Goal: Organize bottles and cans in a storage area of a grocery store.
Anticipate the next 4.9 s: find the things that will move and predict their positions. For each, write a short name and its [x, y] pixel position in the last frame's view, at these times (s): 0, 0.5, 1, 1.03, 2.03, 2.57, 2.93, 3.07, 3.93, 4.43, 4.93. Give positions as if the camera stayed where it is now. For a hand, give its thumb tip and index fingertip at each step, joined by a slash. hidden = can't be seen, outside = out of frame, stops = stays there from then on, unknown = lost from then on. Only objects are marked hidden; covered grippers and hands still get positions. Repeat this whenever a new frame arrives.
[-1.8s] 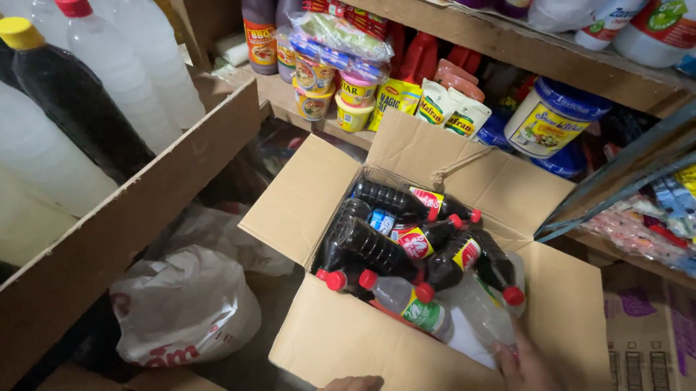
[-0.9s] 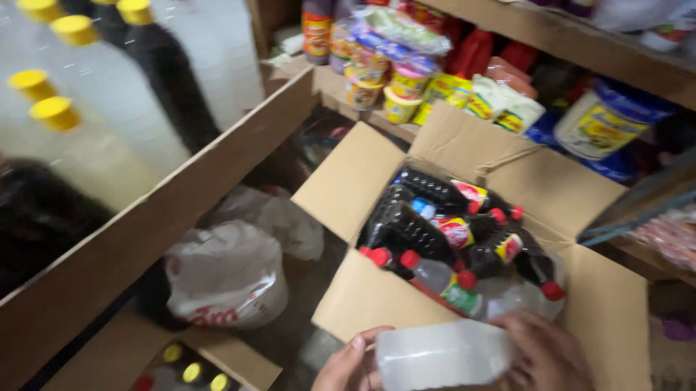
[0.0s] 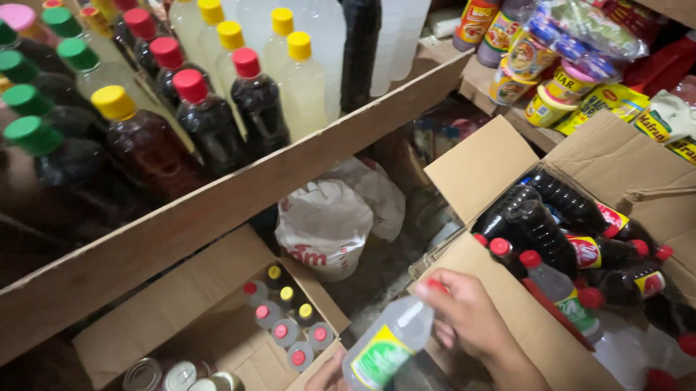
clear vinegar bottle with red cap and green label: [391, 340] [360, 355] [305, 379] [301, 384] [234, 314] stops
clear vinegar bottle with red cap and green label: [563, 295] [563, 295] [563, 295] [563, 295] [563, 295] [563, 295] [563, 295] [563, 295] [563, 295] [557, 306] [524, 313]
left hand: [338, 352]/[361, 344] [326, 376]/[354, 363] outside/[308, 371] outside/[301, 371] [248, 333]/[249, 322] [248, 334]/[250, 334] [244, 323]/[243, 336] unknown
right hand: [419, 291]/[419, 299] [370, 288]/[376, 303] [304, 343]/[304, 339] [296, 351]/[296, 344] [232, 322]/[229, 312] [246, 326]/[246, 310] unknown

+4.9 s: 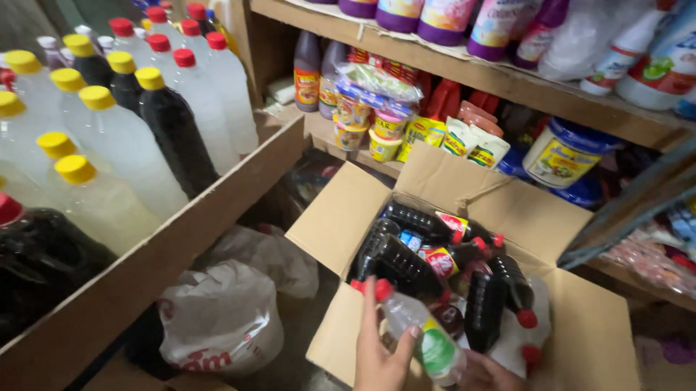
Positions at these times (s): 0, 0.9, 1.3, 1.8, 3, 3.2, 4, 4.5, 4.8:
clear vinegar bottle with red cap and green label: [422, 335] outside outside outside outside outside outside outside outside
left hand: [413, 324]/[375, 276] [210, 374]/[230, 355] outside outside outside outside outside outside outside

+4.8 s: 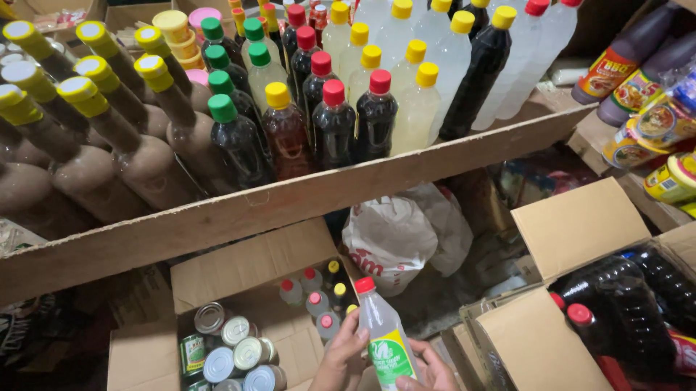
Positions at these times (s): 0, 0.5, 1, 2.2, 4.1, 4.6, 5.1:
clear vinegar bottle with red cap and green label: [387, 345] [384, 337] [369, 334] [279, 360] [291, 318] [295, 328] hidden
left hand: [363, 332]/[373, 307] [381, 342]/[376, 306] [368, 331]/[366, 307] [299, 383]/[292, 336] [304, 320]/[294, 312] [310, 337]/[280, 324] [349, 324]/[330, 290]
right hand: [401, 378]/[403, 342] [401, 365]/[395, 341] [399, 355]/[399, 329] [292, 351]/[304, 337] outside/[364, 381] outside outside

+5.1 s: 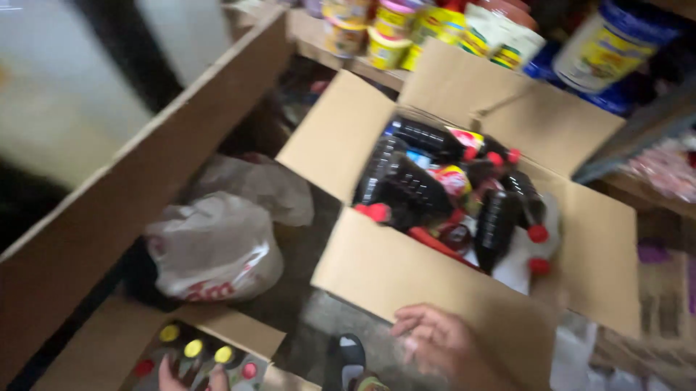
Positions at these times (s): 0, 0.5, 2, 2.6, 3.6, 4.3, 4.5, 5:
clear vinegar bottle with red cap and green label: [544, 223] [544, 223] [542, 282] [402, 328] outside outside outside outside
left hand: [215, 367]/[167, 357] [408, 261]/[405, 240] [450, 265]/[460, 251] outside/[358, 322] outside outside outside outside
right hand: [411, 342]/[399, 315] [555, 254]/[563, 242] [639, 271]/[623, 270] [433, 287]/[423, 273] [290, 355]/[276, 362] outside outside outside

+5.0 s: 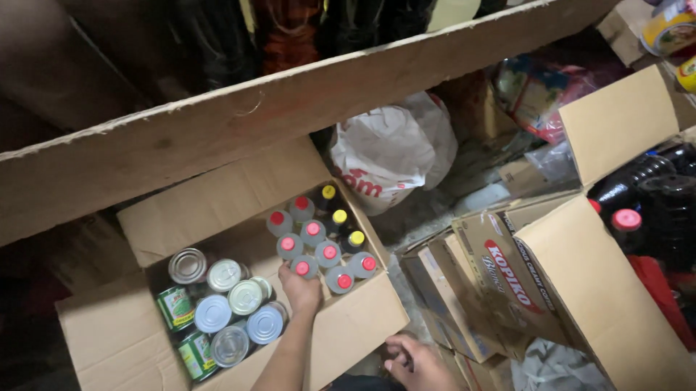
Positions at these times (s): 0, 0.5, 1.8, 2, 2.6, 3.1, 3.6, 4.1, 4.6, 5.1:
dark soy sauce bottle with red cap and red-yellow label: outside outside outside outside outside [585, 313] [380, 332] [350, 337] [343, 332] [301, 304]
left hand: [313, 271]/[290, 260] [319, 278]/[273, 257] [422, 310]/[416, 279] [424, 305]/[418, 278] unknown
right hand: [388, 364]/[390, 341] [383, 371]/[381, 347] [678, 349]/[684, 342] outside outside [634, 340]/[552, 321] [414, 322]/[398, 325] [389, 316]/[386, 321] [372, 285]/[369, 289] [303, 316]/[303, 293]

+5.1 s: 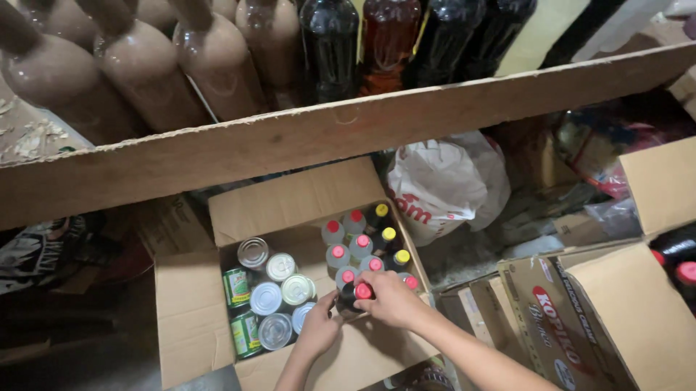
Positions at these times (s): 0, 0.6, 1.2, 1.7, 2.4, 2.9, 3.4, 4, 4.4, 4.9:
dark soy sauce bottle with red cap and red-yellow label: outside outside outside outside outside outside outside [501, 329] [412, 320] [300, 247]
left hand: [348, 313]/[338, 287] [330, 277]/[352, 286] [330, 279]/[346, 284] [367, 276]/[347, 256] [605, 389]/[613, 354] [617, 385]/[622, 367] [604, 305]/[627, 320] [455, 306]/[476, 305] [363, 304]/[395, 298] [282, 246]/[296, 242]
right hand: [356, 305]/[359, 286] [358, 310]/[358, 302] [369, 315]/[369, 292] [509, 346]/[512, 328] outside outside outside [547, 301]/[527, 301] [453, 281]/[443, 283] [302, 247]/[306, 231]

